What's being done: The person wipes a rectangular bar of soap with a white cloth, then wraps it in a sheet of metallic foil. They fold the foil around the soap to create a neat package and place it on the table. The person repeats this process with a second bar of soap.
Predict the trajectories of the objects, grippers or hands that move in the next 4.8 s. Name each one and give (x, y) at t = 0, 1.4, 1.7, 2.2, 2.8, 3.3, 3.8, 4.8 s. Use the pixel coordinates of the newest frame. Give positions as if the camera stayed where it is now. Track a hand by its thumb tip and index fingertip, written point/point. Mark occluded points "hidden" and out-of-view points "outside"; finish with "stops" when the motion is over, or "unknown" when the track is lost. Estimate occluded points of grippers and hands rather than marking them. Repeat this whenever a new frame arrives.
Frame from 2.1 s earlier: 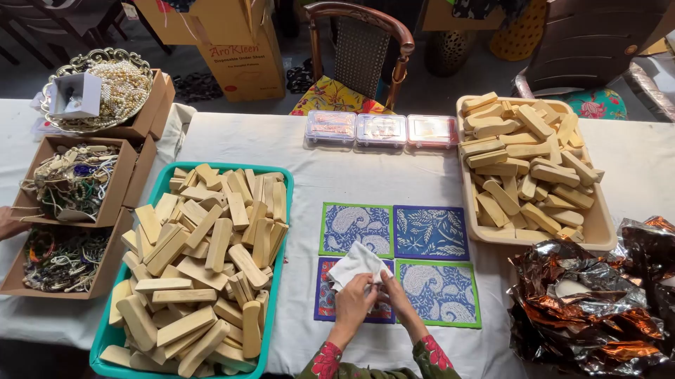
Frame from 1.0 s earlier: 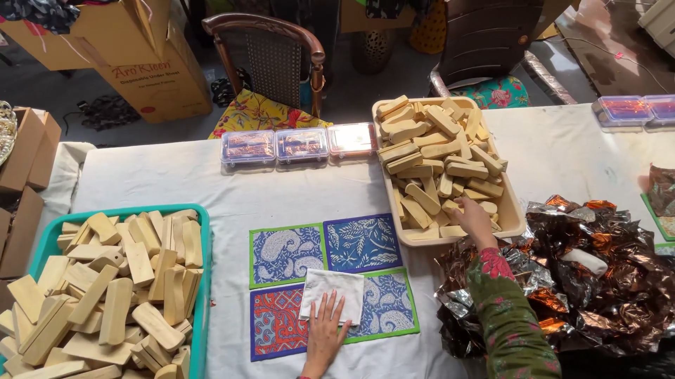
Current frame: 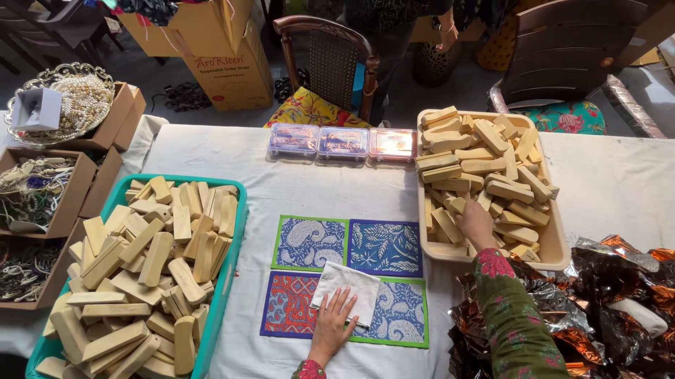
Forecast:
white cloth: (347, 292) (274, 310) (325, 277) (374, 318) (363, 288) (342, 300) (372, 294) (363, 291)
pale yellow soap bar: hidden (333, 298) (336, 297) (341, 297) (353, 303) (337, 273) (354, 297) (341, 289)
pale yellow soap bar: hidden (324, 287) (320, 289) (311, 296) stops
left hand: (358, 316)/(355, 293) (281, 307)/(276, 295) (324, 294)/(321, 278) (329, 303)/(334, 283) (352, 319)/(350, 303) (337, 300)/(316, 274) (333, 294)/(341, 286) (321, 281)/(333, 276)
right hand: (455, 215)/(469, 206) (334, 293)/(332, 270) (349, 272)/(337, 263) (381, 316)/(368, 304) (374, 273)/(364, 270) (351, 284)/(342, 281) (377, 276)/(370, 275) (364, 273)/(360, 272)

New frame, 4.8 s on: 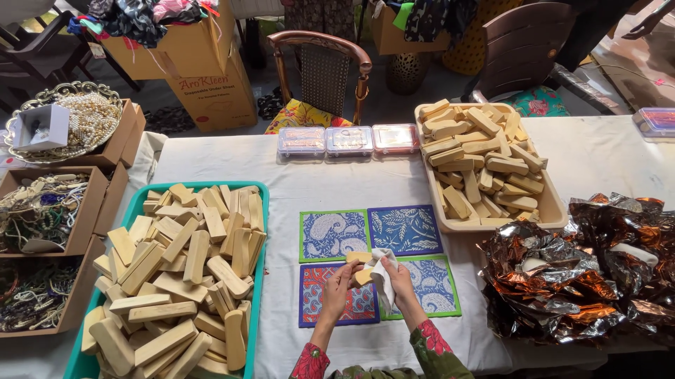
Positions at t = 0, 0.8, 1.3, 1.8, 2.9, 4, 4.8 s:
white cloth: (384, 277) (373, 287) (382, 266) (368, 271) (390, 257) (389, 252) (379, 277)
pale yellow soap bar: (365, 276) (356, 265) (378, 276) (368, 264) (385, 280) (385, 270) (362, 263)
left hand: (349, 267)/(357, 263) (367, 281)/(335, 249) (377, 290)/(381, 275) (374, 292)/(356, 259) (386, 301)/(381, 279) (384, 291)/(377, 270) (364, 274)/(343, 244)
right hand: (383, 259)/(377, 260) (372, 265)/(366, 267) (390, 248)/(380, 247) (376, 255)/(362, 254) (399, 251)/(382, 252) (398, 245)/(384, 245) (383, 258)/(375, 260)

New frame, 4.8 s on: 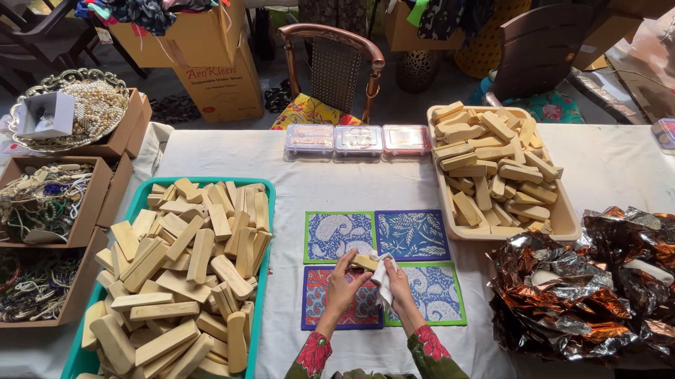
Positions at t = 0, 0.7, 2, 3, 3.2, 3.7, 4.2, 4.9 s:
white cloth: (383, 278) (388, 271) (389, 252) (400, 256) (385, 256) (383, 267) (388, 257) (394, 263)
pale yellow soap bar: (366, 263) (384, 255) (392, 262) (395, 277) (385, 266) (367, 265) (388, 274) (385, 272)
pale yellow soap bar: (370, 258) (367, 253) (347, 257) stops
left hand: (369, 275)/(348, 245) (383, 280)/(364, 242) (383, 283)/(381, 275) (390, 295)/(391, 276) (389, 292)/(376, 257) (369, 265)/(362, 247) (389, 296)/(390, 281) (372, 268)/(376, 262)
right hand: (387, 259)/(379, 260) (389, 262)/(386, 256) (406, 249)/(390, 244) (413, 249)/(403, 247) (397, 256)/(383, 254) (385, 261)/(378, 261) (402, 255)/(386, 252) (401, 256)/(394, 257)

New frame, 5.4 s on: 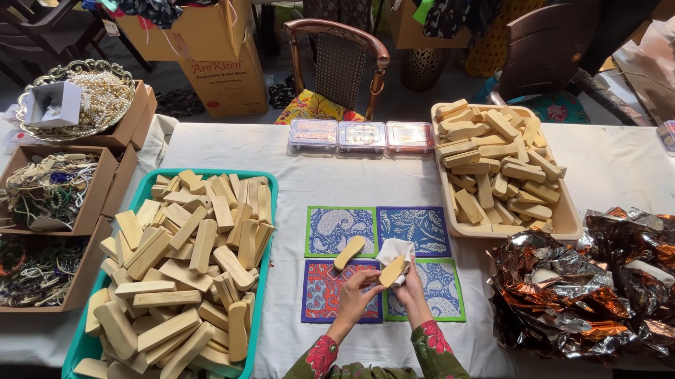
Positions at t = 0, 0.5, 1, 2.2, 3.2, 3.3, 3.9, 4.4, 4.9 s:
white cloth: (395, 254) (386, 271) (411, 264) (375, 269) (467, 262) stops
pale yellow soap bar: (392, 271) (384, 257) (373, 255) (373, 255) (373, 255) (373, 255) (370, 257) (381, 253) (377, 257)
pale yellow soap bar: (349, 252) (349, 252) (351, 250) (371, 264) (358, 282) (360, 281) (349, 269) (352, 263) (369, 257)
left hand: (383, 289)/(378, 273) (381, 280)/(377, 266) (347, 269)/(339, 251) (380, 285)/(361, 258) (356, 277)/(360, 282) (356, 278)/(360, 283) (346, 273)/(346, 270) (352, 269)/(349, 261) (377, 271)/(364, 252)
right hand: (413, 257)/(400, 253) (389, 268)/(385, 261) (425, 255)/(427, 249) (382, 263)/(373, 258) (451, 254)/(481, 252) (446, 259)/(477, 252) (369, 263)/(388, 244) (382, 265)/(385, 249) (378, 276)/(380, 261)

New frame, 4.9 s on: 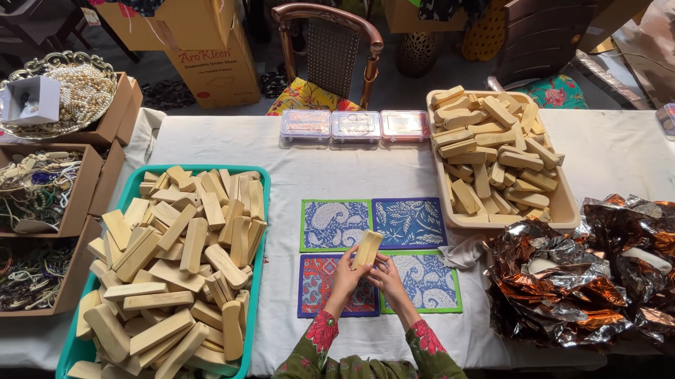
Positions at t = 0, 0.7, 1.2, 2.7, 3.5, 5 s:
pale yellow soap bar: (363, 249) (374, 256) (374, 256) (374, 256) (377, 254) (380, 256)
left hand: (371, 263)/(358, 244) (373, 290)/(352, 246) (375, 317)/(358, 264) (367, 270)/(356, 243) (362, 259)/(362, 244) (365, 266)/(362, 240)
right hand: (372, 268)/(374, 253) (386, 268)/(399, 232) (424, 264)/(437, 249) (387, 251)/(391, 227) (392, 259)/(383, 239) (397, 261)/(395, 236)

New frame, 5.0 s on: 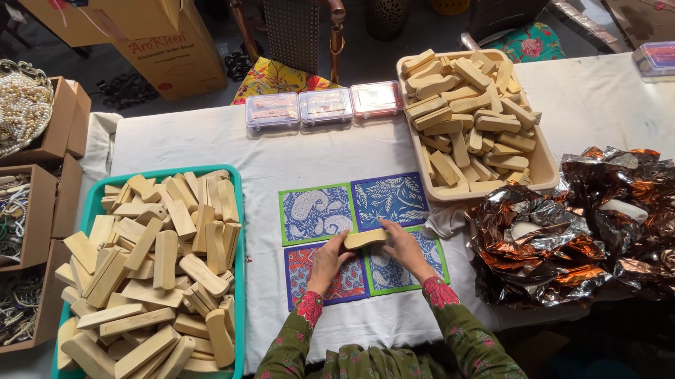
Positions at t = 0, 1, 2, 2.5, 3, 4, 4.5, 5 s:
pale yellow soap bar: (365, 238) (372, 244) hidden hidden hidden (393, 224) (357, 236) (363, 243)
pale yellow soap bar: (366, 243) (372, 250) hidden hidden hidden (392, 229) (356, 242) (363, 249)
metallic foil sheet: hidden (505, 218) (364, 221) (356, 226) (360, 220) (338, 229) (355, 220) (351, 223)
left hand: (353, 254)/(347, 228) (442, 252)/(436, 239) (347, 252)/(322, 242) (333, 245)/(317, 226) (378, 277)/(369, 258) (357, 269)/(370, 255) (380, 285)/(378, 263) (349, 259)/(358, 239)
right hand: (384, 246)/(380, 221) (521, 224)/(520, 219) (394, 225)/(396, 217) (388, 237)/(404, 210) (388, 234)/(396, 212) (399, 241)/(404, 224) (368, 249)/(367, 227) (371, 255)/(363, 238)

